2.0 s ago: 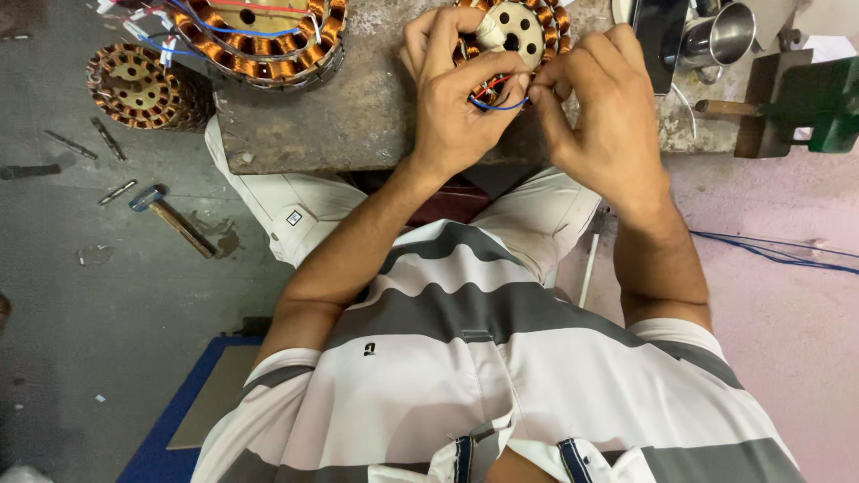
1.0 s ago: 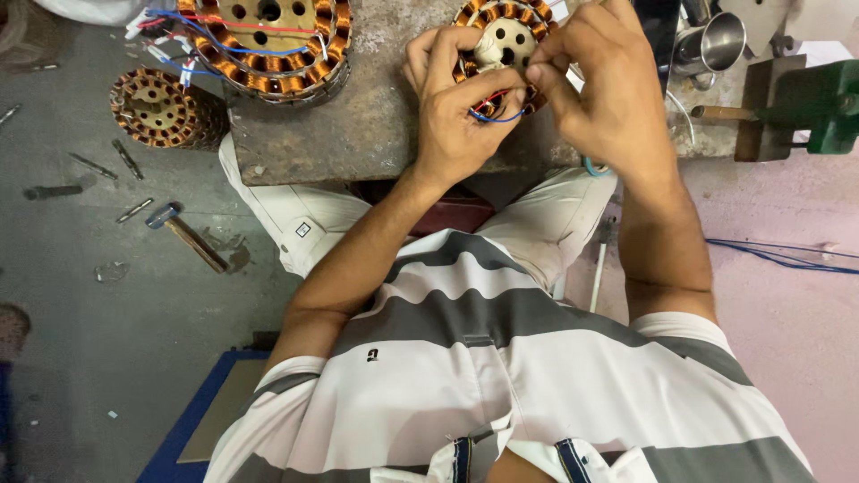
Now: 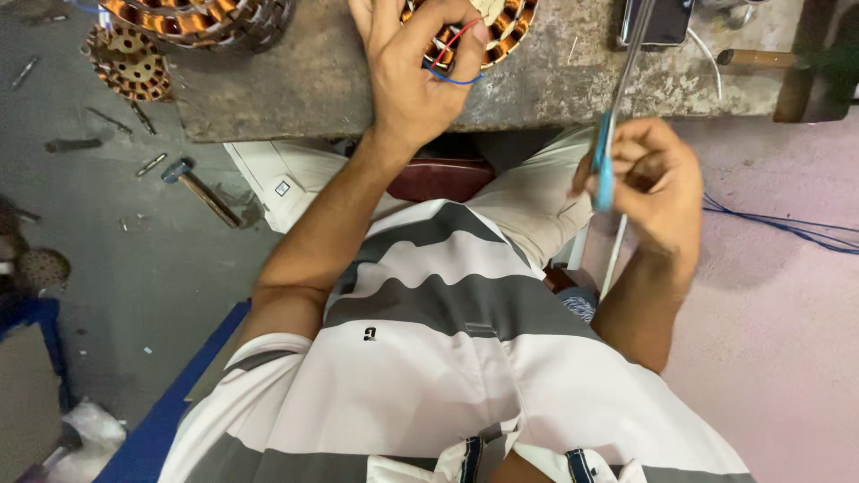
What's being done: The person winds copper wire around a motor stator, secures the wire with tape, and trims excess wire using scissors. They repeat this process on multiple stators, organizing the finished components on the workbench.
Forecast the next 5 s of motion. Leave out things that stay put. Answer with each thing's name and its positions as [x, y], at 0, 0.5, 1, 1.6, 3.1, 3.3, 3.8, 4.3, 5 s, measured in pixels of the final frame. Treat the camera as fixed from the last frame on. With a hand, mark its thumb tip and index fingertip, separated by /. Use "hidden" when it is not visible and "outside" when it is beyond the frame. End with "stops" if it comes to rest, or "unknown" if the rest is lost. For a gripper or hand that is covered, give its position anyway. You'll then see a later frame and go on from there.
blue-handled scissors: [613, 114] [524, 157] [522, 155] [600, 93] [600, 102] stops
copper-wound stator with pale hub and red and blue leads: [472, 16] [485, 37] [487, 29] [491, 19] outside outside [461, 9] [476, 22] [501, 31]
right hand: [590, 177]/[593, 148] [587, 205]/[524, 222] [584, 202]/[526, 220] [575, 154]/[600, 136] [504, 38]/[498, 22] [496, 39]/[496, 19] [529, 56]/outside [503, 94]/outside [512, 112]/[554, 28]

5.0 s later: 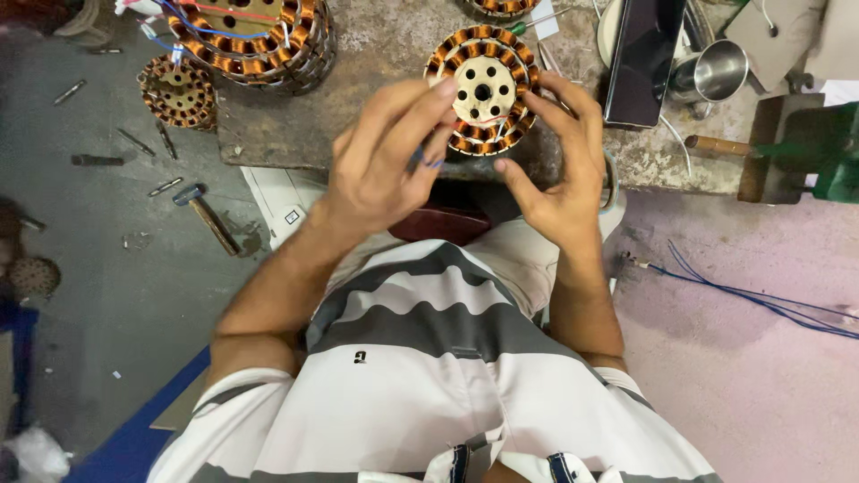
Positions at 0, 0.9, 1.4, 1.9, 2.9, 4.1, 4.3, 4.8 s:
copper-wound stator with pale hub and red and blue leads: [483, 91] [480, 85] [495, 76] stops
left hand: [446, 121]/[443, 85] [475, 67]/[470, 1] [428, 5]/outside [438, 18]/outside [450, 41]/outside [485, 65]/[490, 36] [489, 66]/[490, 39] [473, 34]/[471, 17]
right hand: [494, 162]/[529, 97] [494, 148]/[561, 11] [545, 26]/outside [529, 22]/outside [524, 2]/outside [510, 48]/[517, 39] [510, 46]/[519, 40] [552, 71]/[552, 88]

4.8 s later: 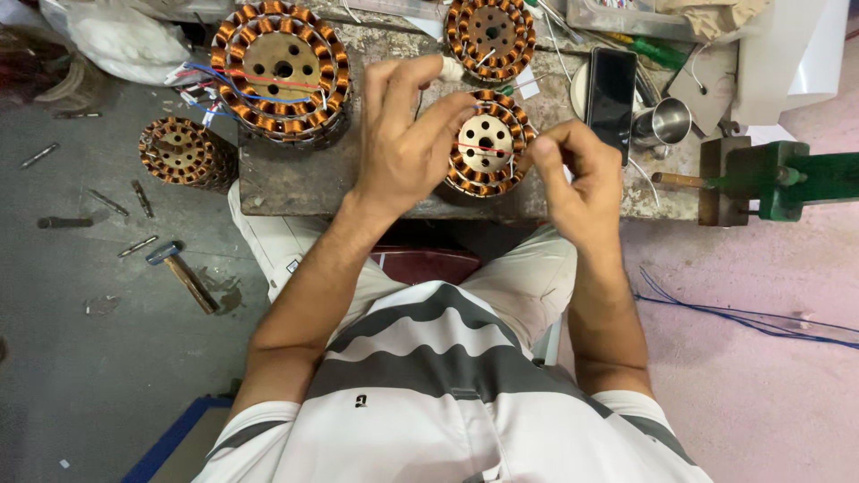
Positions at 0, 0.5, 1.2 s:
right hand: [532, 140]/[531, 154] [495, 180]/[501, 153] [510, 225]/[521, 213]

